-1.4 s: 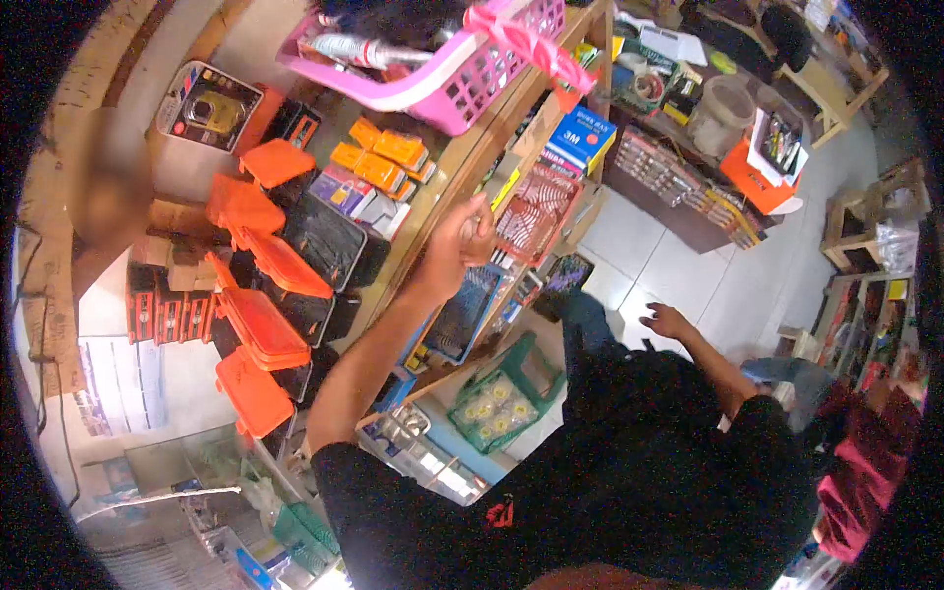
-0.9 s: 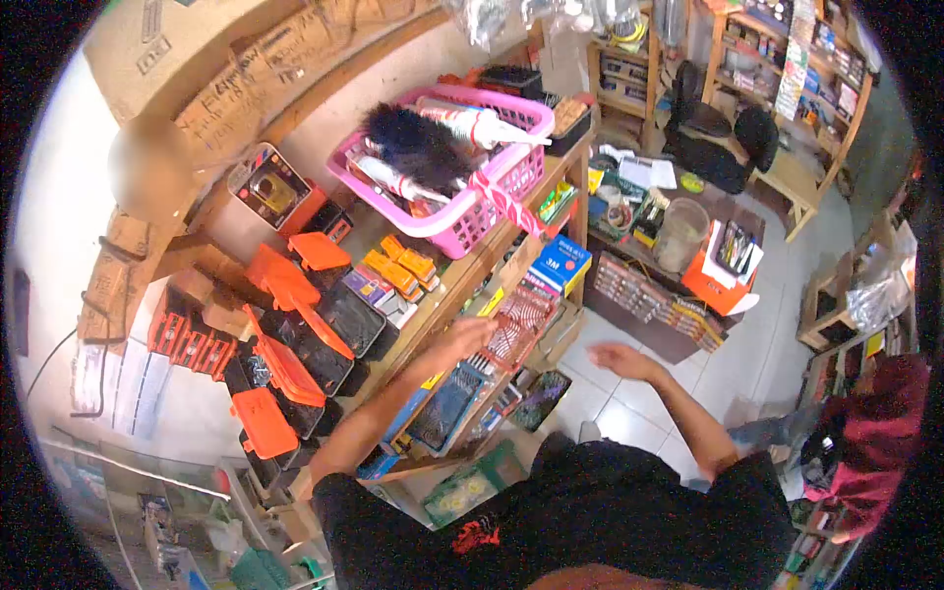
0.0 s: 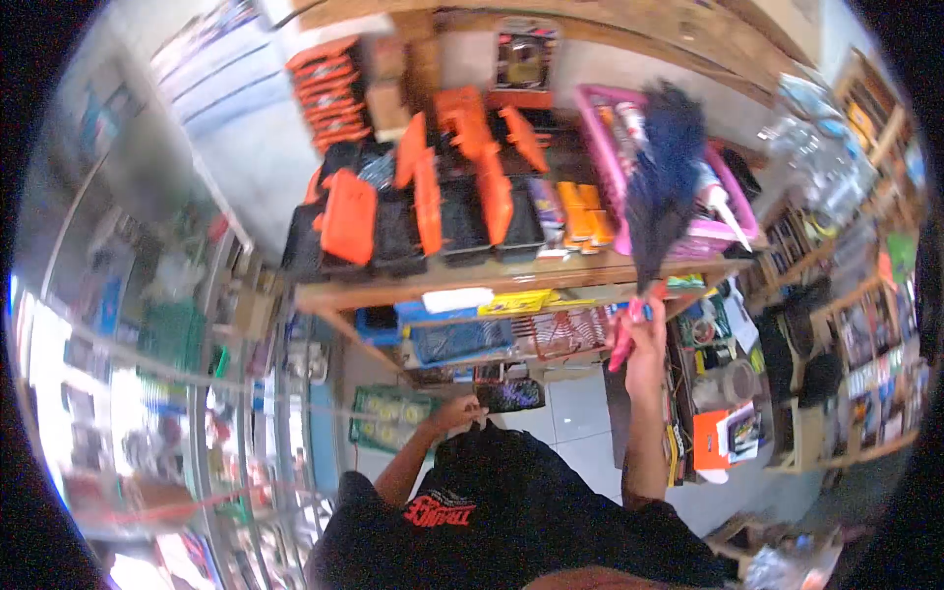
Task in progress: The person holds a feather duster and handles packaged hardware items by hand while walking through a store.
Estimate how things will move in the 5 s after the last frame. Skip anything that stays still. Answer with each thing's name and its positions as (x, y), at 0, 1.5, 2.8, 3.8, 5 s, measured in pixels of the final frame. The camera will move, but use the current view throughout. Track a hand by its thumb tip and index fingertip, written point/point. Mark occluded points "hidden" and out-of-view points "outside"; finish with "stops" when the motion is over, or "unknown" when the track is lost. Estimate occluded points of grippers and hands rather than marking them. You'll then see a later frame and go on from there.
dark feather duster with pink handle: (662, 192) (514, 456) (410, 494) (399, 499) (407, 476)
plastic-wrapped roll with yellow label: hidden (388, 411) (388, 411) (387, 406) (308, 386)
left hand: (487, 412)/(479, 416) (402, 479)/(363, 488) (348, 433)/(340, 417) (383, 405)/(382, 399) (293, 377)/(313, 379)
right hand: (629, 317)/(638, 296) (570, 480)/(582, 475) (410, 511)/(414, 524) (403, 542)/(413, 551) (401, 517)/(414, 520)

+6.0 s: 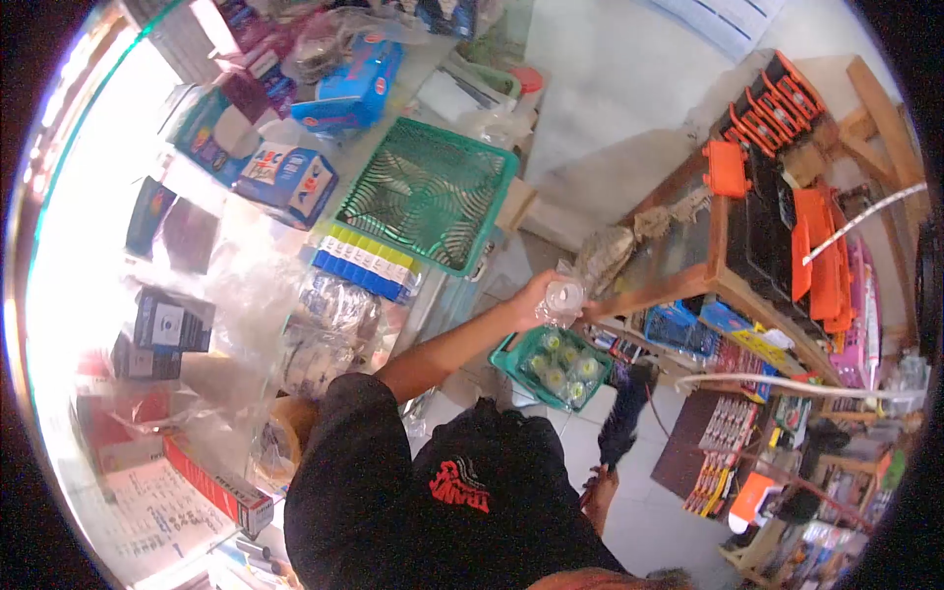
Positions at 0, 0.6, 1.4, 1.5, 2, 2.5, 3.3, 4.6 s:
dark feather duster with pink handle: (621, 420) (618, 365) (594, 346) (580, 348) (569, 346) (583, 339) (601, 334) (593, 338)
left hand: (562, 275)/(582, 288) (561, 265)/(577, 267) (545, 248)/(590, 273) (548, 246)/(584, 268) (539, 243)/(587, 269) (545, 240)/(586, 260) stops
right hand: (607, 463)/(599, 468) (613, 433)/(604, 440) (600, 429)/(594, 438) (599, 426)/(593, 436) (591, 426)/(589, 422) (599, 416)/(594, 418) (602, 415)/(597, 430) (602, 415)/(598, 435)

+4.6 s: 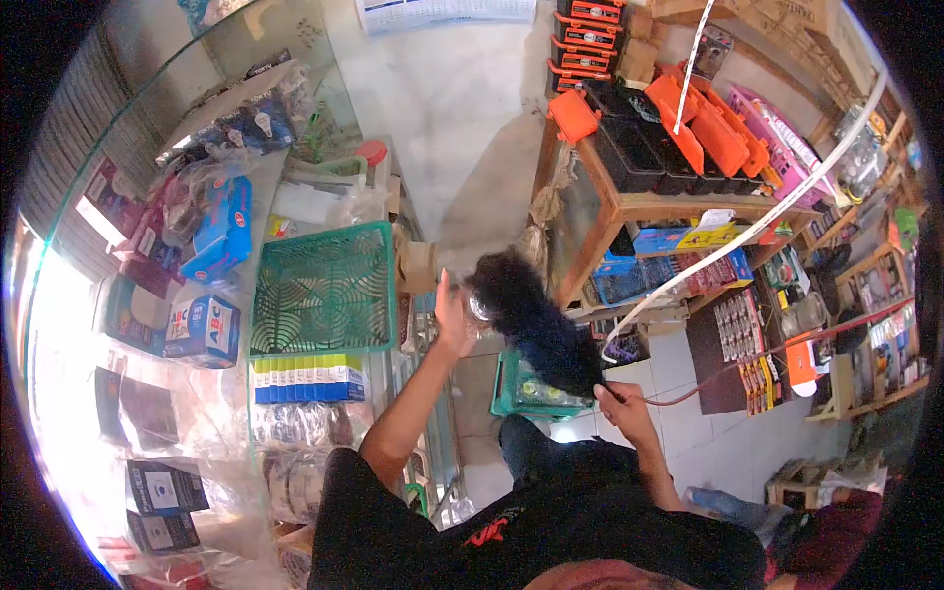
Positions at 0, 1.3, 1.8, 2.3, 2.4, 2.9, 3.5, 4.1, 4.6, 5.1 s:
dark feather duster with pink handle: (543, 332) (538, 333) (547, 332) (534, 341) (551, 326) (550, 330) (546, 337) (564, 322) (548, 339) (543, 348)
plastic-wrapped roll with yellow label: (478, 307) hidden (477, 308) (481, 308) (482, 308) (485, 308) (480, 312) (474, 285) stops
left hand: (443, 271)/(494, 271) (476, 301)/(464, 278) (467, 274)/(486, 275) (468, 289)/(482, 290) (471, 288)/(486, 289) (470, 291)/(491, 293) (469, 282)/(489, 282) (471, 276)/(476, 275) stops

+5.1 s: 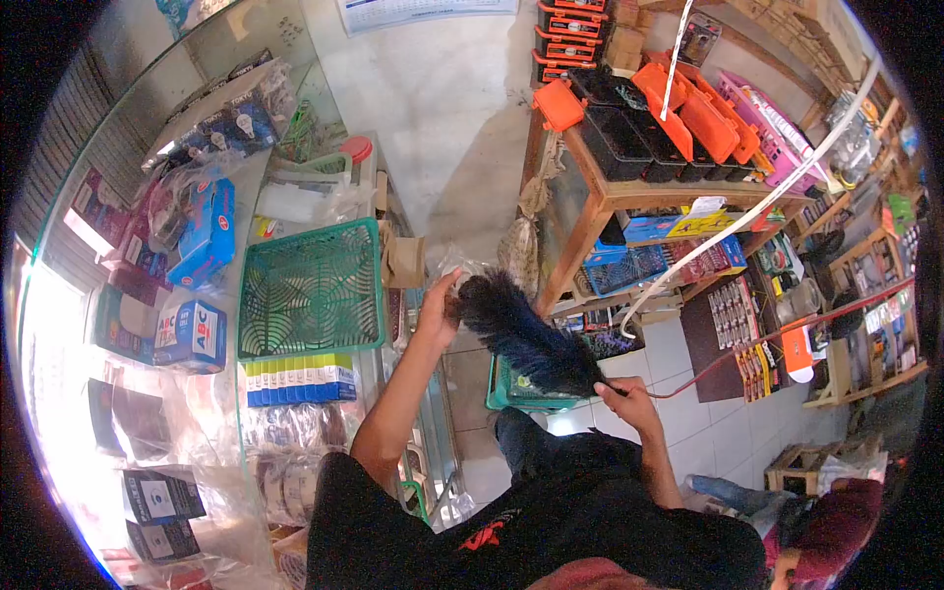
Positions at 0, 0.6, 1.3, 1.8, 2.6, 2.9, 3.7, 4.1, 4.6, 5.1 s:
dark feather duster with pink handle: (534, 341) (537, 334) (563, 312) (568, 308) (543, 315) (527, 338) (548, 314) (540, 324) (526, 335) (536, 322)
plastic-wrapped roll with yellow label: (460, 280) (461, 277) (473, 274) (478, 271) (476, 295) (479, 295) (485, 297) (478, 282) (468, 260) (463, 262)
left hand: (453, 274)/(462, 275) (457, 274)/(468, 277) (462, 278)/(463, 282) (464, 274)/(470, 275) (459, 289)/(477, 281) (464, 283)/(478, 278) (468, 287)/(495, 290) (464, 279)/(504, 283) (455, 267)/(501, 268) (448, 272)/(488, 273)
right hand: (598, 384)/(612, 404) (598, 390)/(605, 399) (607, 381)/(612, 402) (607, 383)/(607, 400) (590, 387)/(591, 391) (592, 386)/(602, 402) stops

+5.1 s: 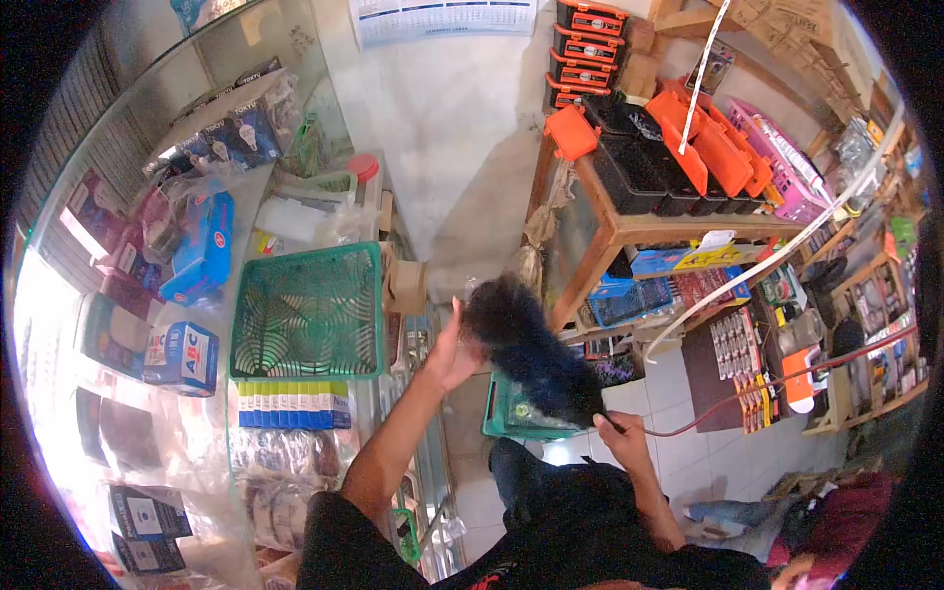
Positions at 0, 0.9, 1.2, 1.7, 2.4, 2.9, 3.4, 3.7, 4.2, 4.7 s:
dark feather duster with pink handle: (540, 357) (520, 368) (523, 357) (526, 362) (520, 368) (528, 345) (523, 354) (516, 357) (519, 348) (536, 340)
plastic-wrapped roll with yellow label: (468, 294) (459, 296) (450, 290) (453, 292) (456, 293) (462, 304) hidden hidden hidden (477, 315)
left hand: (451, 303)/(493, 305) (443, 296)/(485, 296) (438, 295)/(484, 294) (435, 297)/(482, 298) (444, 291)/(483, 292) (466, 318)/(474, 299) (474, 321)/(476, 305) (474, 323)/(480, 308) (484, 328)/(494, 318) (475, 326)/(486, 311)
right hand: (596, 419)/(606, 436) (585, 422)/(591, 428) (583, 419)/(590, 430) (586, 422)/(589, 426) (586, 421)/(593, 436) (580, 415)/(587, 433) stops

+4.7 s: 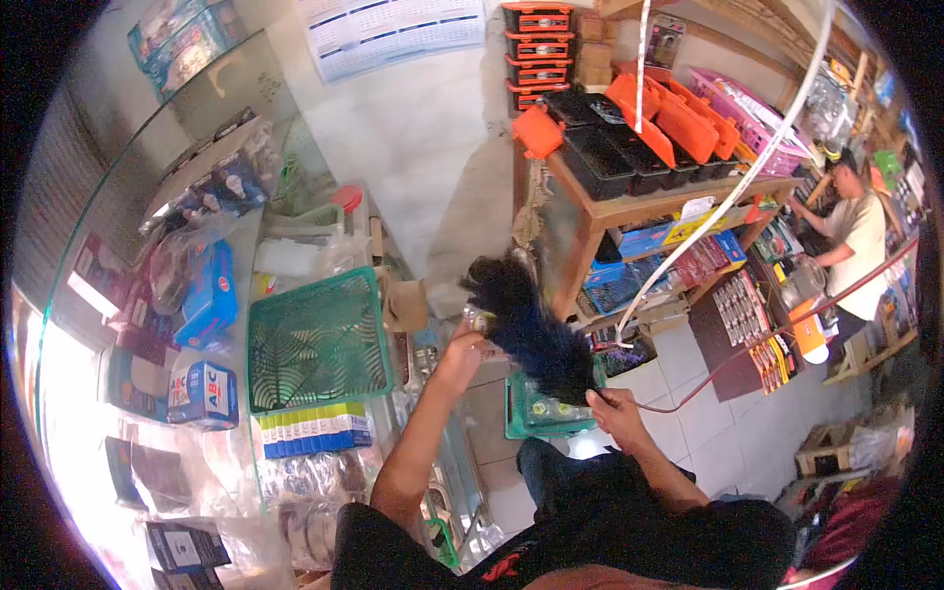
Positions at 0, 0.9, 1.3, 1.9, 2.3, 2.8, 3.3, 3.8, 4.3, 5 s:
dark feather duster with pink handle: (535, 335) (596, 135) stops
plastic-wrapped roll with yellow label: (475, 320) (483, 322) (471, 315) (476, 301) (298, 353) (293, 384) stops
plastic-wrapped roll with yellow label: hidden (589, 402) (589, 402) (589, 402) (589, 402) (589, 402) (589, 402) (589, 402) (582, 400) (516, 359)
left hand: (474, 330)/(483, 315) (479, 329)/(493, 314) (466, 324)/(486, 313) (448, 311)/(461, 302) (471, 333)/(478, 329) (484, 340)/(487, 335) (492, 351)/(490, 355) (493, 362)/(483, 373) (494, 367)/(482, 373) (506, 344)/(507, 341)
right hand: (587, 398)/(600, 417) (613, 194)/(628, 173) (648, 210)/(628, 211) (487, 300)/(491, 294) (299, 348)/(296, 323) (293, 375)/(294, 369) (413, 285)/(397, 281) (556, 415)/(565, 392) (557, 411)/(562, 392) (508, 372)/(518, 336)

